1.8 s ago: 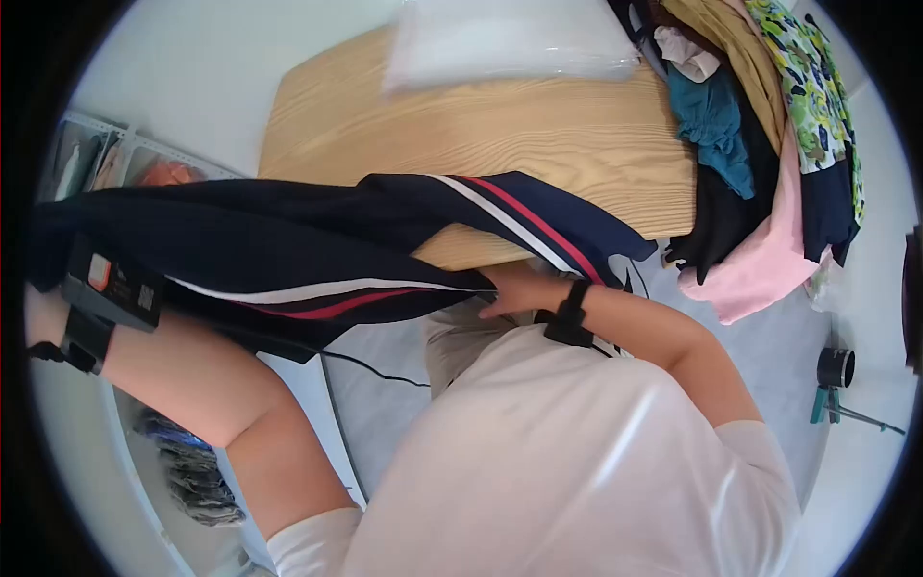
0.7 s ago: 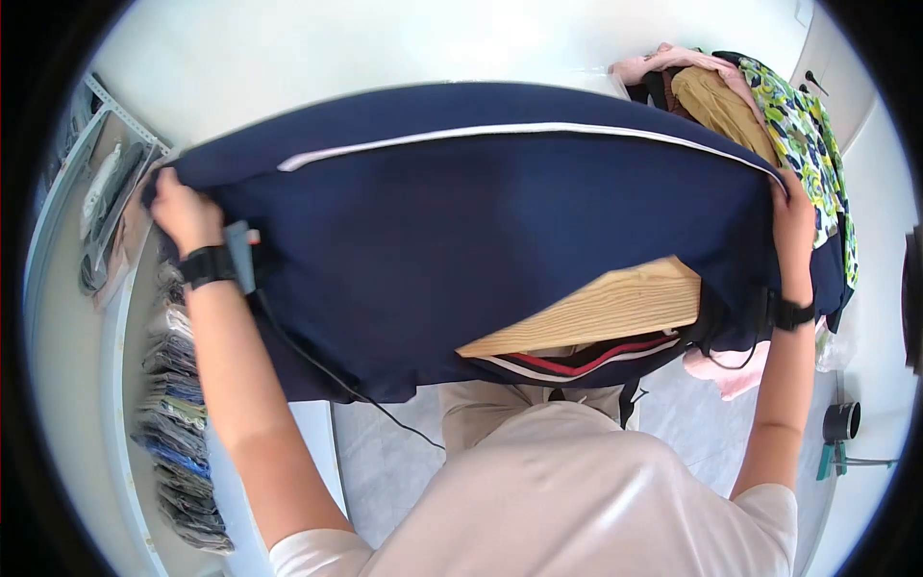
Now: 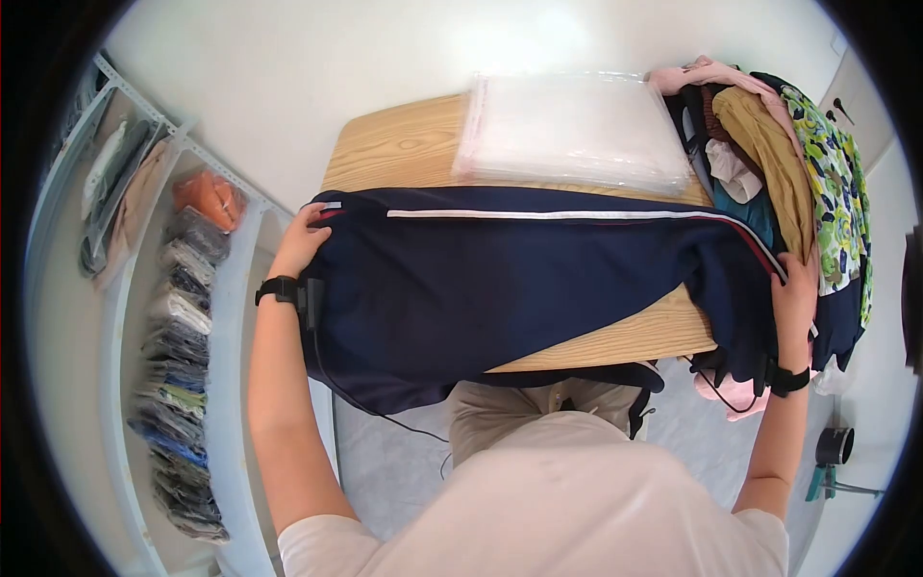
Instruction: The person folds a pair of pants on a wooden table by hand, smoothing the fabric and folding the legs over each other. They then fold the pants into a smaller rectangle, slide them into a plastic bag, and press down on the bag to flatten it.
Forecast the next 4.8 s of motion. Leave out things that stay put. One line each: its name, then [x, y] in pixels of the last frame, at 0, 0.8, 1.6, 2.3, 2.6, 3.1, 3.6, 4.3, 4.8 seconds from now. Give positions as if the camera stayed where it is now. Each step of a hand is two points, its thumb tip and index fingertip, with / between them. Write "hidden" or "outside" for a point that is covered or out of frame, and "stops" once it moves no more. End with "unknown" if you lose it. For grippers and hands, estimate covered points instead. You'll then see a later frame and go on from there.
navy pants with red and white stripes: [498, 281] [552, 152] [501, 242] [458, 258] [465, 265] [521, 260] [477, 269] [546, 309] [552, 326]
left hand: [331, 230]/[325, 205] [282, 105]/[280, 107] [374, 173]/[365, 148] [353, 214]/[358, 185] [392, 339]/[395, 296] [433, 254]/[419, 229] [291, 365]/[295, 364] [250, 359]/[238, 348] [212, 334]/[196, 323]

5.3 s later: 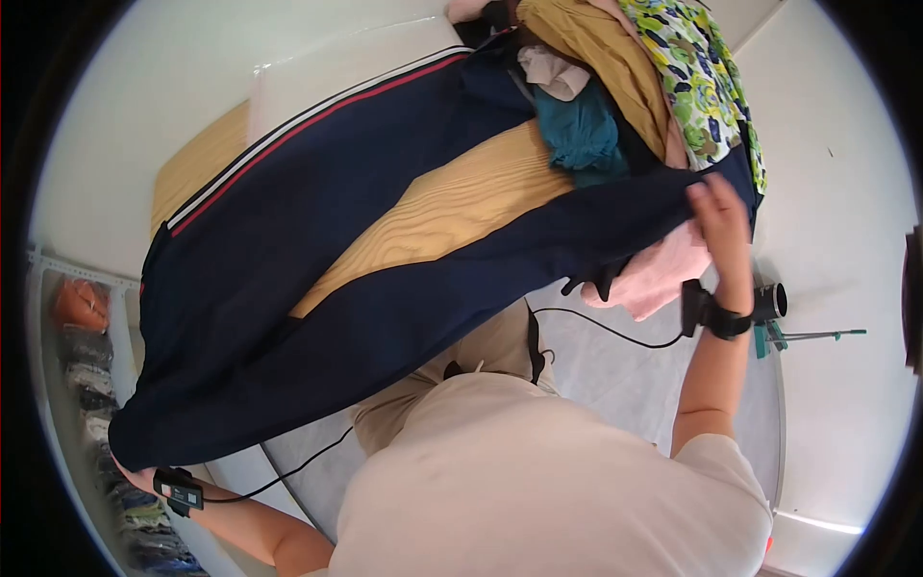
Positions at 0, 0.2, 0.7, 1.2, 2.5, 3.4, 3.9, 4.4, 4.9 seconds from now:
navy pants with red and white stripes: [368, 310] [376, 321] [332, 340] [329, 332] [249, 348] [327, 271] [326, 265] [299, 274] [282, 300]
left hand: [129, 447]/[112, 440] [122, 451]/[113, 445] [158, 450]/[143, 453] [163, 465]/[158, 459] [131, 512]/[115, 502] [157, 352]/[163, 341] [145, 385]/[141, 383] [151, 381]/[150, 380] [134, 385]/[144, 374]
right hand: [690, 190]/[690, 193] [781, 137]/[768, 136] [596, 195]/[586, 137] [583, 156]/[579, 130] [765, 181]/[732, 160] [546, 68]/[544, 69] outside [487, 61]/[513, 38] [350, 149]/[340, 137]

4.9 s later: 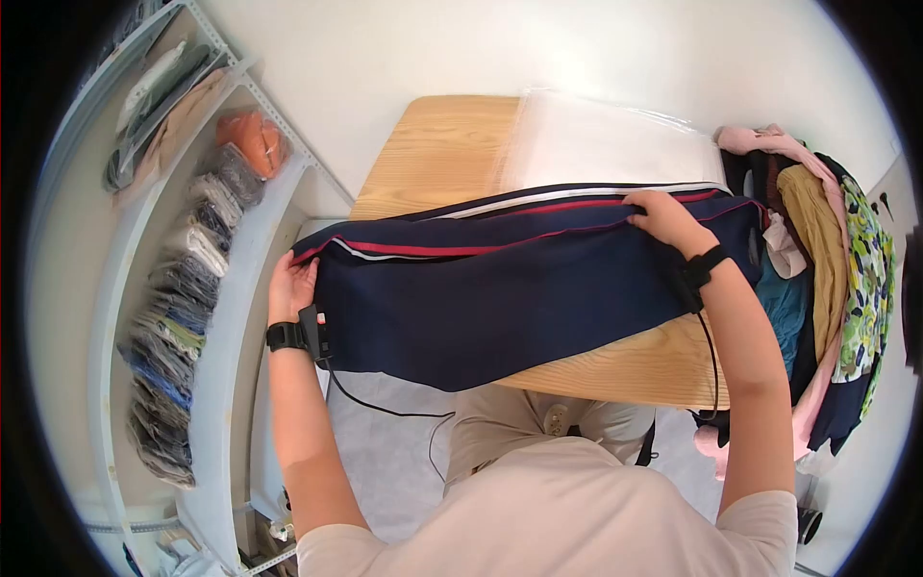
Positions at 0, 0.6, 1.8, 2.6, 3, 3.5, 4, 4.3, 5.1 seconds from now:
navy pants with red and white stripes: [505, 296] [489, 291] [504, 325] [553, 325] [582, 505] [583, 358] [562, 280] [552, 294] [586, 289]
left hand: [285, 249]/[300, 248] [319, 276]/[332, 241] [286, 282]/[295, 266] [268, 292]/[263, 264] [141, 360]/[127, 331] [272, 233]/[269, 212] [387, 183]/[388, 161] [430, 302]/[438, 273] [526, 320]/[528, 295]
right hand: [632, 219]/[626, 202] [653, 197]/[641, 178] [792, 255]/[793, 239] [815, 289]/[818, 270] [873, 405]/[882, 391] [864, 324]/[862, 311] [807, 280]/[799, 264] [791, 274]/[792, 260] [607, 311]/[605, 302]

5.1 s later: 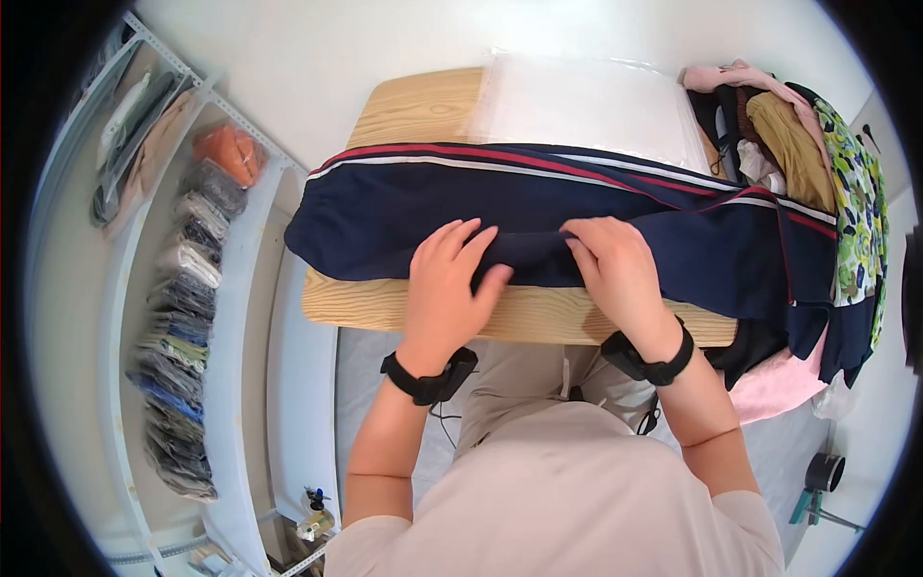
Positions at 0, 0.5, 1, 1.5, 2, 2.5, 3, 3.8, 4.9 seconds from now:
navy pants with red and white stripes: [548, 224] [555, 214] [556, 239] [593, 250] [642, 247] [644, 253] [610, 251] [560, 247] [610, 219]
left hand: [493, 263]/[491, 239] [474, 233]/[487, 211] [430, 193]/[431, 165] [428, 150]/[417, 145] [485, 338]/[488, 278] [454, 329]/[463, 271] [406, 334]/[393, 315] [493, 363]/[495, 341] [365, 177]/[359, 179]
right hand: [573, 243]/[570, 234] [502, 295]/[499, 273] [470, 345]/[467, 329] [507, 362]/[480, 349] [790, 298]/[795, 269] [811, 287]/[811, 262] [826, 251]/[828, 261] [849, 132]/[850, 134] [838, 132]/[850, 143]

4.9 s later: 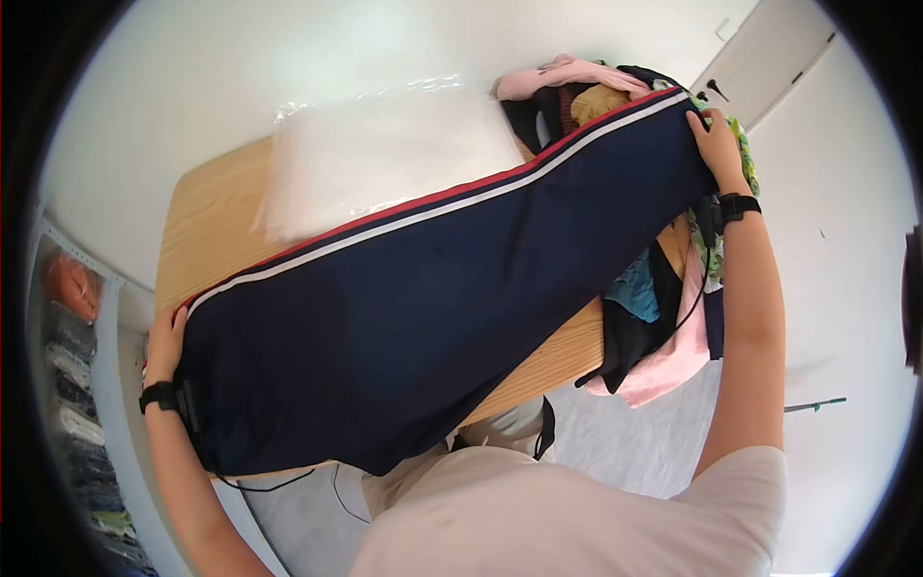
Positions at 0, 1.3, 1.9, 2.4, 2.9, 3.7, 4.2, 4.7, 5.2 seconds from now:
navy pants with red and white stripes: [425, 303] [458, 302] [447, 293] [415, 315] [423, 362] [389, 367] [433, 361] [507, 336] [521, 337]
left hand: [180, 308]/[177, 309] [179, 310]/[172, 317] [179, 309]/[173, 313] [253, 437]/[212, 398] [216, 451]/[193, 405] [324, 436]/[298, 369] [473, 311]/[481, 278] [565, 238]/[558, 228] [559, 227]/[545, 221]
right hand: [688, 111]/[702, 118] [691, 159]/[709, 155] [659, 169]/[683, 145] [662, 160]/[662, 156] [714, 188]/[706, 185] [486, 404]/[478, 352] [602, 361]/[603, 339] [610, 358]/[621, 350] [613, 364]/[621, 356]

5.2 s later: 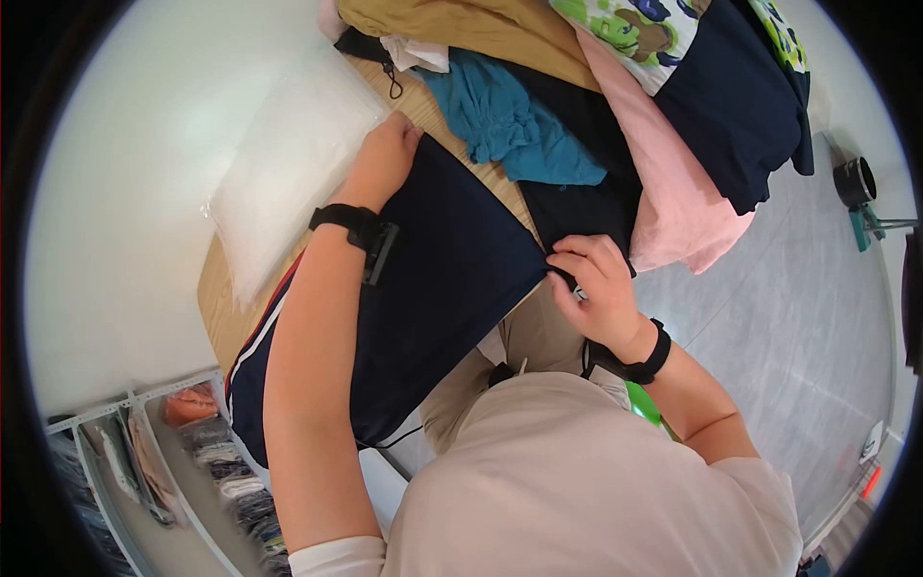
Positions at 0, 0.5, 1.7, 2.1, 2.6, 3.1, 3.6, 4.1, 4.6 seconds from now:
navy pants with red and white stripes: [397, 303] [367, 311] [311, 372] [306, 381] [299, 382] [297, 379] stops
left hand: [420, 129]/[406, 132] [337, 185]/[334, 172] [307, 467]/[283, 444] [262, 388]/[252, 369] [333, 458]/[320, 434] [316, 457]/[308, 445] [291, 434]/[289, 429] [295, 426]/[295, 427] [282, 456]/[278, 451]
right hand: [554, 275]/[554, 264] [535, 274]/[521, 261] [406, 349]/[358, 341] [378, 409]/[354, 404] [367, 410]/[351, 400] [403, 347]/[377, 342] [374, 333]/[375, 326] stops

